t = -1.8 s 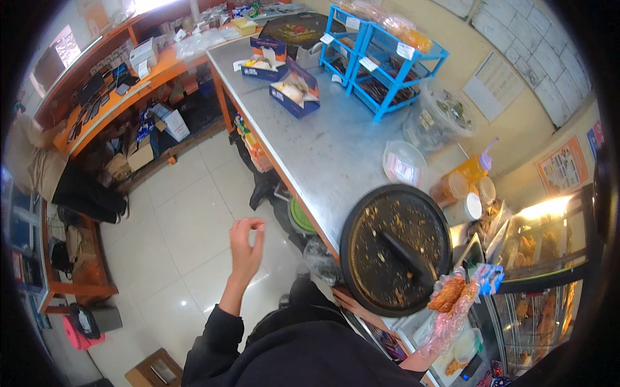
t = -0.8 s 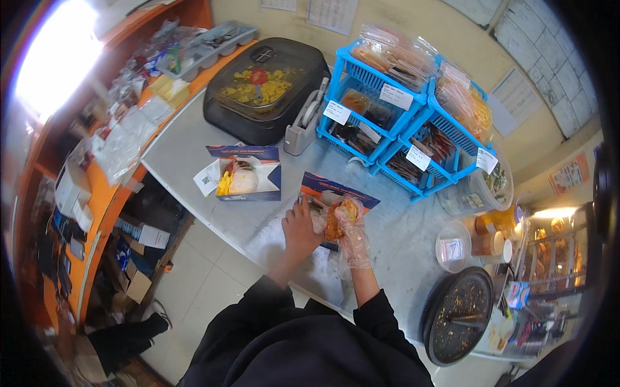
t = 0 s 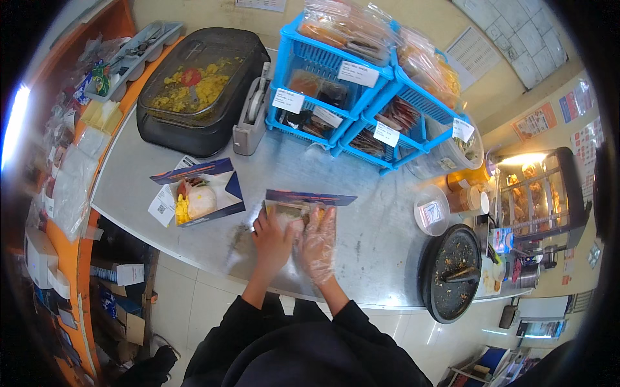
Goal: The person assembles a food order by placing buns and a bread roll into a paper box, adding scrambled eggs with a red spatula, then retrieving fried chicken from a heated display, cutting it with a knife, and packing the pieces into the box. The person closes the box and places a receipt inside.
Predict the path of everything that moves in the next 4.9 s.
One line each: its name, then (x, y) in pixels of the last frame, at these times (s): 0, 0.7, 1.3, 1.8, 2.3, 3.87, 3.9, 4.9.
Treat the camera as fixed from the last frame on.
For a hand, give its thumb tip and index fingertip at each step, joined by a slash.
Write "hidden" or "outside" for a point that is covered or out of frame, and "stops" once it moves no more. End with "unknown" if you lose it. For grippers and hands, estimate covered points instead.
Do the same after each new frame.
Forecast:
sliced fried chicken cutlet: hidden (498, 281) (498, 281) (498, 281) (500, 277) (415, 306) (403, 303) (216, 189)
clear plastic glove: (319, 247) (445, 345) (480, 337) (493, 284) (493, 283) (409, 306) (400, 302) (245, 204)
left hand: (289, 227)/(269, 208) (411, 287)/(402, 271) (484, 325)/(490, 316) (494, 291)/(500, 283) (490, 306)/(495, 302) (326, 348)/(314, 354) (313, 345)/(299, 349) (210, 248)/(196, 220)
right hand: (295, 231)/(315, 206) (438, 333)/(455, 321) (471, 329)/(491, 319) (482, 284)/(498, 268) (487, 278)/(494, 269) (417, 287)/(387, 279) (405, 283)/(375, 274) (223, 196)/(223, 169)

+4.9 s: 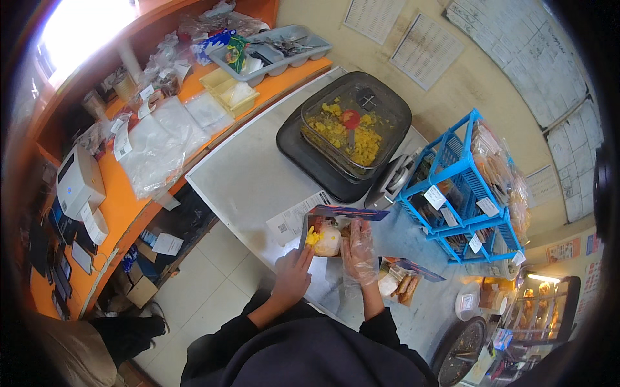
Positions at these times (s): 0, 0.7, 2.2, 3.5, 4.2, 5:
clear plastic glove: (359, 254) (421, 307) (487, 360) (448, 344) (443, 358) (448, 360)
left hand: (309, 277)/(311, 251) (376, 360)/(396, 339) (457, 381)/(470, 363) (443, 357)/(456, 341) (435, 376)/(442, 363) (437, 376)/(440, 365)
right hand: (341, 240)/(352, 218) (414, 283)/(432, 264) (497, 356)/(508, 349) (448, 354)/(451, 347) (461, 354)/(466, 351) (458, 357)/(462, 350)

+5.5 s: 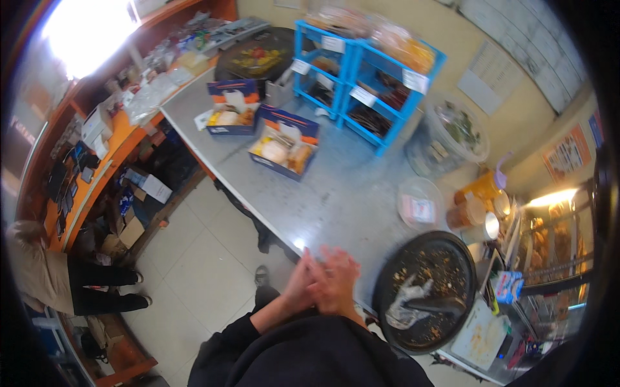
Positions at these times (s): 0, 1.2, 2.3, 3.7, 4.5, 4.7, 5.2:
blue paper meal box: (232, 108) (240, 126) (206, 105) (220, 140) (210, 139) (211, 139) (200, 107)
left hand: (303, 247)/(340, 250) (208, 139)/(211, 127) (180, 112)/(187, 121) (226, 152)/(238, 139) (196, 141)/(204, 133) (195, 144)/(205, 134) (185, 118)/(196, 113)
right hand: (314, 284)/(315, 265) (219, 135)/(223, 131) (188, 141)/(206, 141) (243, 134)/(243, 139) (232, 137)/(235, 138) (230, 137)/(233, 140) (189, 137)/(190, 130)

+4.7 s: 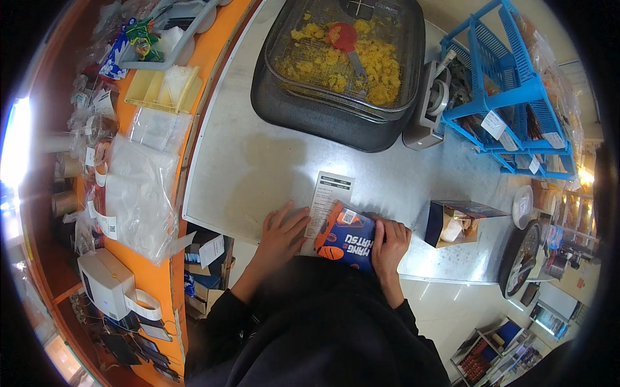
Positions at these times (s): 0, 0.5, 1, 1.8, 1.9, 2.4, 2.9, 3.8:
blue paper meal box: (349, 238) (364, 253) (373, 257) (372, 255) (373, 253) (369, 247) (373, 248) (369, 261)
left hand: (304, 240)/(309, 219) (324, 265)/(334, 243) (335, 285)/(326, 276) (321, 286)/(320, 276) (321, 283)/(321, 273) (320, 283)/(316, 273) (324, 279)/(319, 269) (330, 288)/(325, 280)
right hand: (378, 223)/(378, 221) (379, 299)/(378, 294) (481, 265)/(478, 262) (523, 231)/(522, 226) (542, 202)/(544, 194) (526, 144)/(528, 142) (536, 143)/(540, 141) (452, 239)/(457, 230)

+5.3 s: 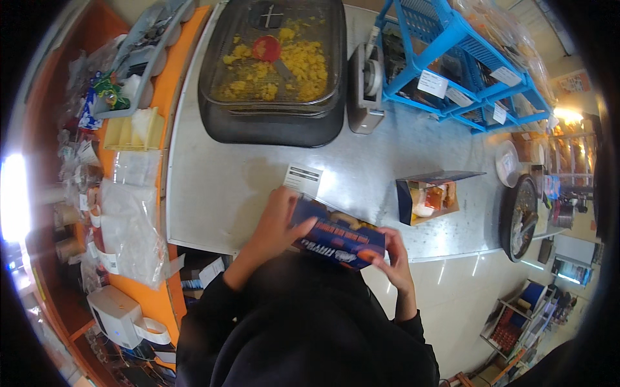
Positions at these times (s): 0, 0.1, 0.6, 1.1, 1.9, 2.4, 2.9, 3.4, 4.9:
blue paper meal box: (336, 235) (333, 230) (324, 229) (330, 235) (326, 226) (334, 233) stops
strip of printed labels: (152, 331) (152, 331) (152, 331) (152, 331) (152, 331) (152, 331) (160, 325) (165, 331) (152, 330)
left hand: (314, 227)/(294, 205) (322, 205)/(301, 190) (279, 196)/(289, 181) (282, 215)/(276, 194) (315, 232)/(291, 200) (173, 321)/(157, 327) (167, 327)/(163, 322) (178, 340)/(172, 333) (242, 309)/(227, 281)
right hand: (368, 263)/(376, 234) (374, 237)/(385, 218) (332, 213)/(335, 203) (342, 222)/(341, 212) (345, 216)/(351, 195) (272, 246)/(277, 249) (178, 318)/(185, 316) (161, 335)/(153, 331) (352, 245)/(365, 234)

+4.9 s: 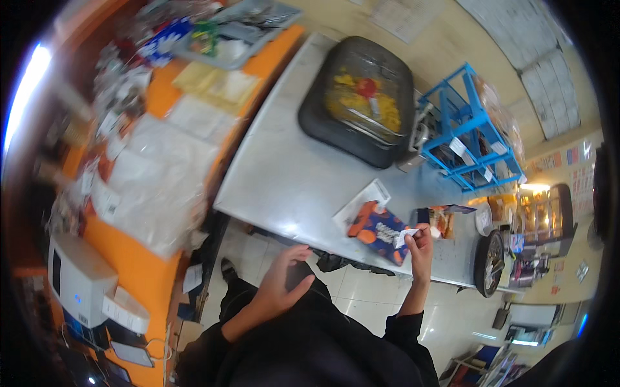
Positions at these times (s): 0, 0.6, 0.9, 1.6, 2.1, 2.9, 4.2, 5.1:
blue paper meal box: (380, 233) (373, 238) (372, 249) (376, 253) (372, 241) (387, 228) (381, 220) (381, 220)
strip of printed labels: (126, 311) (126, 311) (126, 311) (126, 311) (126, 311) (126, 311) (115, 328) (175, 335)
small white label sticker: (411, 235) (400, 230) (410, 231) (380, 248) hidden hidden hidden hidden
left hand: (312, 280)/(305, 248) (369, 216)/(351, 216) (361, 242)/(352, 224) (366, 255)/(357, 232) (369, 230)/(354, 219) (368, 209)/(349, 184) (152, 323)/(148, 315) (302, 277)/(291, 273)
right hand: (404, 236)/(414, 229) (399, 229)/(408, 223) (410, 232)/(410, 221) (380, 244)/(365, 240) (385, 230)/(387, 215) (404, 223)/(415, 203) (149, 319)/(136, 316) (315, 272)/(319, 240)

